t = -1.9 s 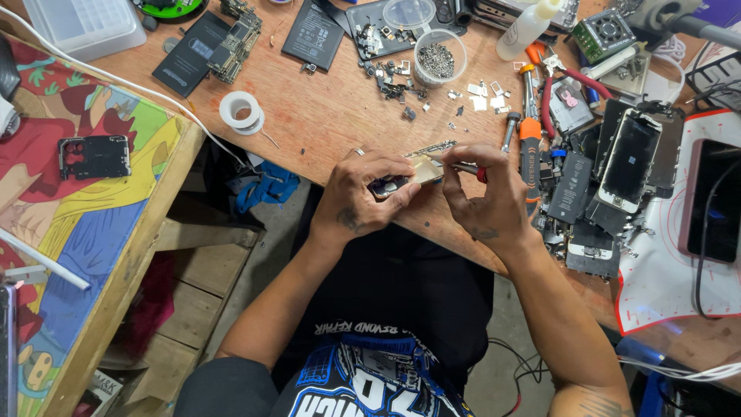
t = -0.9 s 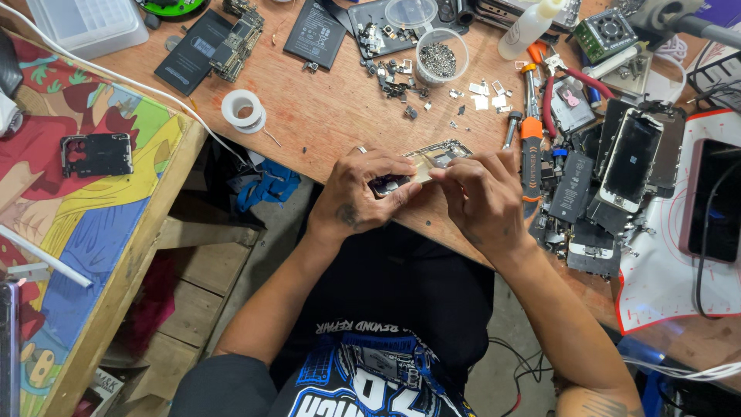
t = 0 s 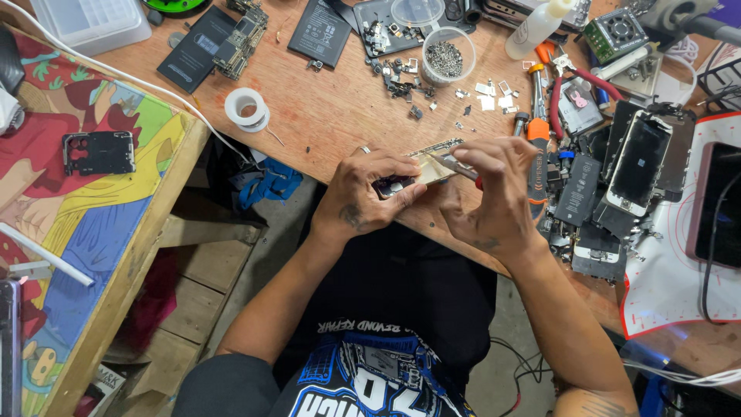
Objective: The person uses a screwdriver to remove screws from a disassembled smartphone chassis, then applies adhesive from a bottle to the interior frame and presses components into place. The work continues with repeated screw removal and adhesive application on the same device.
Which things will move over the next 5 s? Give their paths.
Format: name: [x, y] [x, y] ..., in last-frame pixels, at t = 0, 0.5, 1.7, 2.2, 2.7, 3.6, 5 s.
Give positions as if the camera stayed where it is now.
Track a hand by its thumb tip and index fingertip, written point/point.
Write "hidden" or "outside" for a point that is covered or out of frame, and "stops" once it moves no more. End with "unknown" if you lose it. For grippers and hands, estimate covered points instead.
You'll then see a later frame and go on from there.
gold smartphone chassis: [419, 169] [421, 168] [430, 171] stops
red-capped precision screwdriver: [463, 171] [474, 167] [521, 145] [471, 156] [490, 141] [480, 145] [473, 151]
left hand: [420, 189]/[414, 170] [420, 190]/[416, 169] [434, 164]/[436, 147] [437, 161]/[435, 151] [439, 149]/[430, 146] [433, 142]/[431, 141] [441, 148]/[437, 141]
right hand: [451, 185]/[465, 160] [455, 165]/[468, 144] [510, 140]/[515, 116] [469, 163]/[460, 139] [481, 143]/[482, 133] [471, 146]/[476, 138] [469, 156]/[466, 143]

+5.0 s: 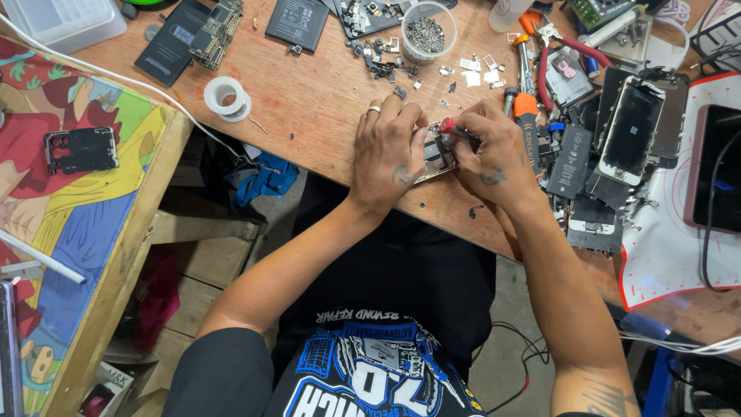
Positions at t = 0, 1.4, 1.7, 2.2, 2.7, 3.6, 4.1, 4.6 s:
gold smartphone chassis: [419, 155] [415, 120] [414, 117] [398, 128] [387, 107] [382, 99] stops
red-capped precision screwdriver: [459, 132] [480, 112] [479, 110] [491, 114] [500, 114] stops
left hand: [425, 130]/[420, 124] [415, 94]/[400, 114] [405, 86]/[397, 117] [394, 98]/[389, 106] [370, 78]/[377, 95] [357, 72]/[374, 82] [354, 72]/[372, 81] [351, 72]/[368, 79]
right hand: [455, 138]/[451, 125] [474, 121]/[483, 111] [474, 122]/[482, 110] [473, 117]/[481, 108] [458, 152]/[455, 149] [436, 143]/[442, 141] [425, 142]/[422, 137] [419, 153]/[425, 143]

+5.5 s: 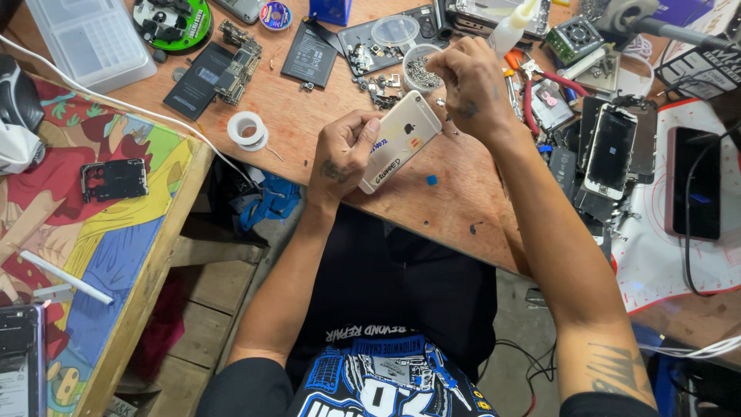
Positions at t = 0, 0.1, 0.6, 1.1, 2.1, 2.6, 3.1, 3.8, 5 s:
gold smartphone chassis: [397, 141] [399, 141] [434, 177] [432, 196] [432, 196] [431, 195] [427, 193] stops
clear squeeze bottle with yellowish nozzle: [509, 29] [509, 29] [509, 29] [509, 29] [509, 29] [510, 38] [517, 124] [510, 146] [513, 140]
left hand: [376, 122]/[389, 121] [380, 122]/[390, 121] [433, 192]/[430, 188] [454, 240]/[460, 228] [492, 276]/[465, 250] [442, 211]/[432, 188] [419, 176]/[425, 169] [424, 168]/[420, 168] [424, 168]/[423, 170]
right hand: [440, 67]/[433, 67] [437, 68]/[434, 65] [494, 111]/[495, 104] [516, 121]/[517, 113] [512, 120]/[520, 107] [481, 42]/[513, 24] [494, 131]/[515, 90] [507, 154]/[487, 137] [493, 139]/[489, 129]

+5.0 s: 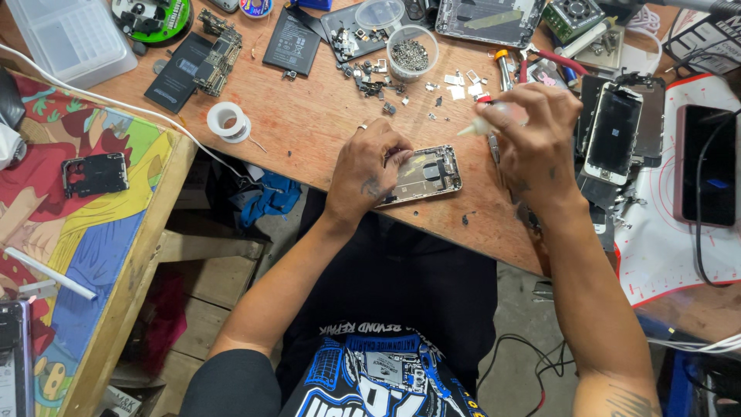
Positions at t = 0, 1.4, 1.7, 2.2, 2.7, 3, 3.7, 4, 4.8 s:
clear squeeze bottle with yellowish nozzle: [500, 118] [478, 41] stops
left hand: [409, 152]/[408, 155] [428, 203]/[414, 152] stops
right hand: [482, 120]/[478, 109] [463, 152]/[458, 141] [451, 156]/[447, 145] [449, 160]/[441, 142] [450, 165]/[438, 152] [448, 159]/[441, 151] [451, 153]/[448, 151] [450, 150]/[449, 150] [451, 161]/[442, 156]

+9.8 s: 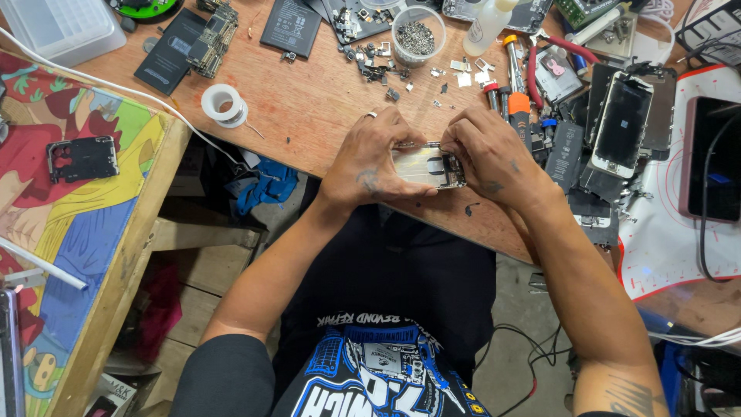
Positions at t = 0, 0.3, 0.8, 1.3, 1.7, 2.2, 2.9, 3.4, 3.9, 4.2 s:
small thin flex cable: hidden hidden hidden hidden hidden hidden [447, 138] [451, 138] [467, 132] [462, 123]
right hand: [453, 150]/[454, 142] [453, 150]/[455, 143] [453, 147]/[456, 140] [457, 140]/[459, 137] [458, 143]/[460, 137] [448, 156]/[446, 140] [455, 135]/[461, 133] [460, 139]/[466, 135] [472, 132]/[480, 128] [478, 127]/[484, 124]

